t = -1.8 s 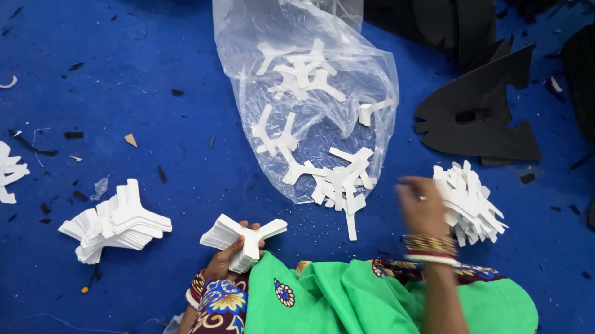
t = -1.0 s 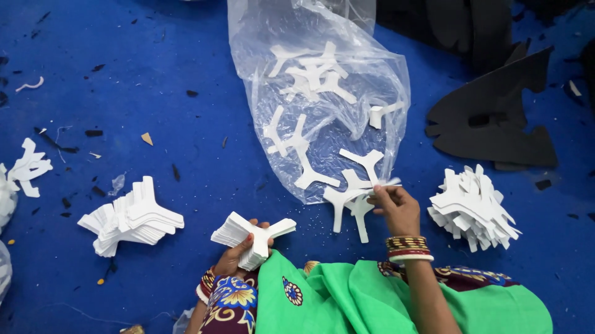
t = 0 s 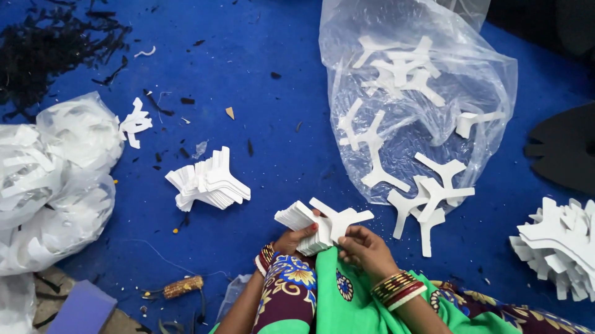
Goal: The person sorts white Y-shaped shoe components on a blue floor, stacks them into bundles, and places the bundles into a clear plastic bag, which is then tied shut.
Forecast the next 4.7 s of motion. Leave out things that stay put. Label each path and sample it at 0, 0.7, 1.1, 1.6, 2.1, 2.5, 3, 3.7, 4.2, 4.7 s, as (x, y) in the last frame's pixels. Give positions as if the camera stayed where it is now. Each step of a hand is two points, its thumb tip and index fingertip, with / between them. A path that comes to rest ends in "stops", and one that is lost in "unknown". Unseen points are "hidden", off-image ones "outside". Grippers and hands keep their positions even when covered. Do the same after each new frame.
white Y-shaped piece: (437, 193) (437, 193) (439, 191) (446, 192) (329, 226) hidden hidden hidden hidden hidden
white Y-shaped piece: (403, 206) (403, 206) (403, 206) (403, 206) (403, 206) (406, 205) (323, 231) hidden hidden hidden
white Y-shaped piece: (426, 224) (426, 224) (426, 224) (426, 224) (426, 224) (426, 224) (426, 224) (421, 214) (412, 216) (333, 230)
right hand: (344, 239)/(345, 234) (395, 203)/(403, 202) (438, 200)/(451, 196) (456, 202)/(463, 185) (345, 220)/(337, 212) (418, 213)/(415, 202) (338, 229)/(332, 224) (421, 228)/(434, 221) (421, 218)/(421, 220) (344, 229)/(345, 238)

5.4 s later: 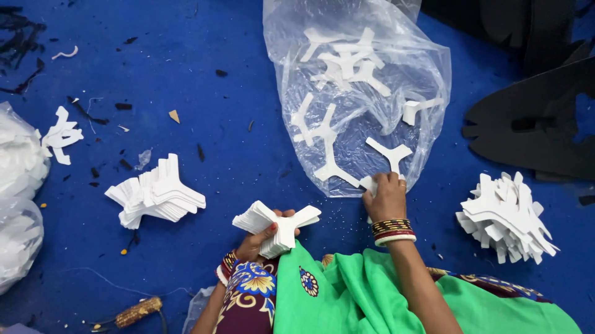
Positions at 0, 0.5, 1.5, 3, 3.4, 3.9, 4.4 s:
thick stack of white Y-shaped pieces: (276, 225) (271, 209) (315, 216) (191, 172) (210, 175) stops
clear plastic bag: (358, 90) (358, 90) (358, 90) (358, 90) (358, 90) (358, 90) (378, 50)
white Y-shaped piece: (370, 184) (375, 180) (430, 206) hidden hidden hidden hidden
left hand: (276, 225)/(283, 217) (275, 206)/(283, 194) (316, 214)/(328, 205) (179, 186)/(180, 175) (214, 155)/(208, 138) (316, 68)/(272, 64) (299, 45)/(276, 61)
right hand: (368, 191)/(376, 177) (383, 189)/(385, 171) (440, 202)/(433, 206) (206, 177)/(211, 174) (267, 165)/(267, 147) (432, 31)/(455, 31) (435, 49)/(428, 38)

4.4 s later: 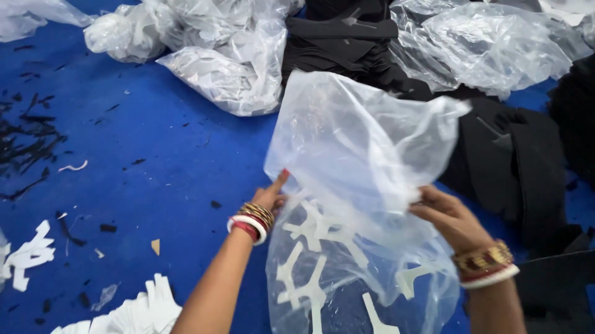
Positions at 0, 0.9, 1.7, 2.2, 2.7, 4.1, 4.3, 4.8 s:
clear plastic bag: (363, 204) (348, 196) (346, 205) (345, 243) stops
left hand: (292, 177)/(269, 183) (317, 275)/(317, 245) (293, 256)/(297, 231) (311, 322)/(298, 299) outside/(320, 320) outside/(327, 333) (289, 333)/(302, 316) outside/(310, 332)
right hand: (417, 209)/(411, 195) (378, 313)/(379, 293) outside/(323, 309) outside outside outside outside/(362, 331) outside

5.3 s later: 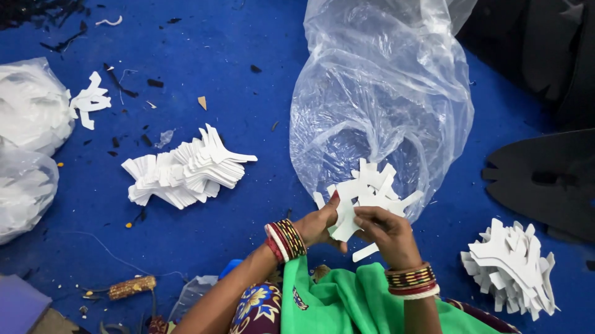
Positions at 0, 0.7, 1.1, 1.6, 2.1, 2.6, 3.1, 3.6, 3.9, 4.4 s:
thin stack of white Y-shaped pieces: (327, 202) (321, 196) (317, 194) (313, 196) (312, 193) (307, 195) stops
white Y-shaped piece: hidden hidden hidden (379, 190) (539, 259) hidden hidden hidden hidden hidden
white Y-shaped piece: hidden hidden hidden hidden hidden (372, 179) (400, 190) hidden hidden hidden
white Y-shaped piece: hidden hidden hidden hidden hidden hidden hidden hidden (388, 189) (437, 213)
left hand: (336, 193)/(361, 213) (326, 195)/(339, 191) (323, 193)/(337, 185) (319, 194)/(333, 185) (316, 191)/(328, 182) (312, 192)/(325, 184) stops
right hand: (360, 220)/(356, 212) (547, 269)/(552, 259) (391, 205)/(392, 197) (368, 206)/(382, 204) (549, 273)/(582, 275) (358, 187)/(372, 192) (409, 204)/(399, 202) (535, 272)/(542, 262) (390, 202)/(399, 192) (461, 228)/(460, 217)

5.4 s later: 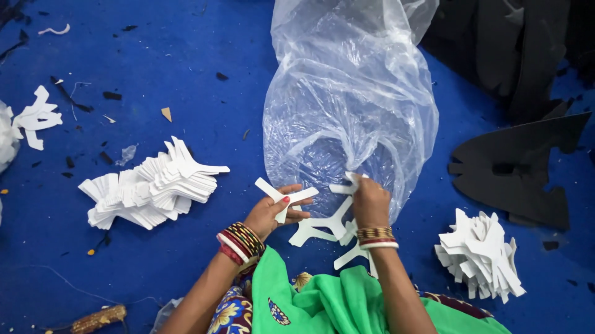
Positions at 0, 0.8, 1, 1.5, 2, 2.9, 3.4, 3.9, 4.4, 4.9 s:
thin stack of white Y-shaped pieces: (284, 199) (299, 208) (287, 198) (288, 200) (289, 200) (285, 198) (285, 199) (283, 199) (278, 198) (305, 203)
white Y-shaped piece: (351, 186) (308, 212) hidden hidden hidden hidden hidden hidden hidden hidden
white Y-shaped piece: hidden (360, 189) (360, 192) (378, 183) (495, 244) hidden hidden hidden hidden hidden
white Y-shaped piece: hidden hidden hidden hidden hidden (377, 191) (380, 194) (380, 198) (380, 191) (321, 210)
left hand: (288, 197)/(301, 187) (300, 203)/(317, 201) (286, 192)/(300, 195) (288, 196)/(301, 197) (287, 195)/(301, 196) (284, 194)/(298, 194) (283, 195)/(298, 194) (282, 194)/(296, 194) (277, 193)/(291, 192) (302, 195)/(325, 190)
right hand: (360, 186)/(356, 176) (351, 206)/(352, 200) (360, 198)/(361, 184) (383, 184)/(379, 174) (504, 239)/(518, 231) (384, 198)/(389, 193) (377, 201)/(381, 190) (495, 239)/(514, 230) (380, 195)/(378, 187) (336, 213)/(336, 203)

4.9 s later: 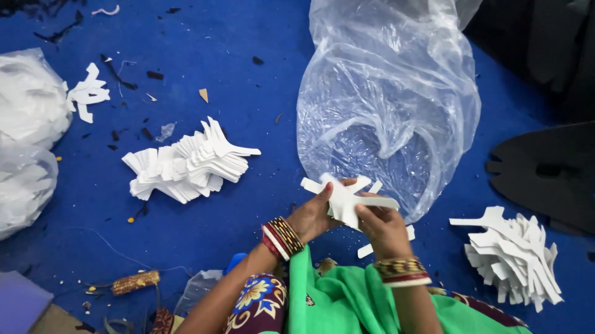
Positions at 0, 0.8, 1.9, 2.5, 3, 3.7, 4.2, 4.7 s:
thin stack of white Y-shaped pieces: (333, 193) (302, 175) (319, 183) (304, 181) (300, 175) (307, 179) (308, 179) (303, 184)
white Y-shaped piece: (490, 219) (490, 219) (490, 219) (490, 219) (490, 219) (490, 219) (483, 228) (507, 222)
white Y-shaped piece: (334, 220) (334, 220) (334, 220) (346, 225) (503, 240) hidden hidden hidden
left hand: (331, 185)/(354, 181) (300, 172)/(312, 172) (315, 180)/(327, 181) (305, 179)/(314, 178) (301, 174)/(311, 172) (309, 178)/(320, 176) (308, 179)/(318, 177) (306, 182)/(315, 181)
right hand: (363, 206)/(364, 196) (372, 212)/(374, 203) (359, 204)/(365, 198) (356, 231)/(357, 226) (521, 261)/(519, 247) (389, 245)/(403, 229) (475, 223)/(474, 217) (530, 264)/(523, 241)

